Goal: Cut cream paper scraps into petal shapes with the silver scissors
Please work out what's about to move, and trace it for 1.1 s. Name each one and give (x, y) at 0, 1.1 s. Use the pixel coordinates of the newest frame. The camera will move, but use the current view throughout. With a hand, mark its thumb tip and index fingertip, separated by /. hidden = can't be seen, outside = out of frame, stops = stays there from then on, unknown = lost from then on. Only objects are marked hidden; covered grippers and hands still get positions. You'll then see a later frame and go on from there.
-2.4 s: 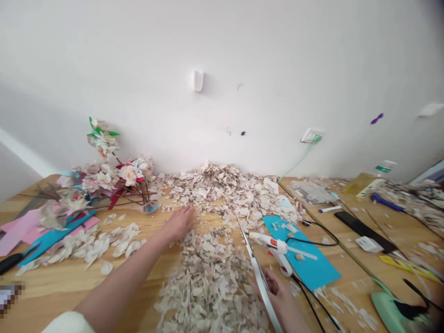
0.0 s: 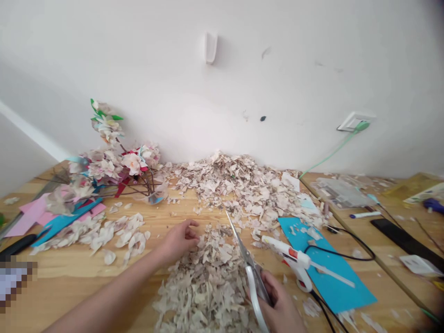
pile of cream paper scraps: (207, 285) outside
left hand: (199, 241)/(199, 227) (192, 329)/(208, 327)
right hand: (250, 290)/(249, 274) (219, 300)/(228, 281)

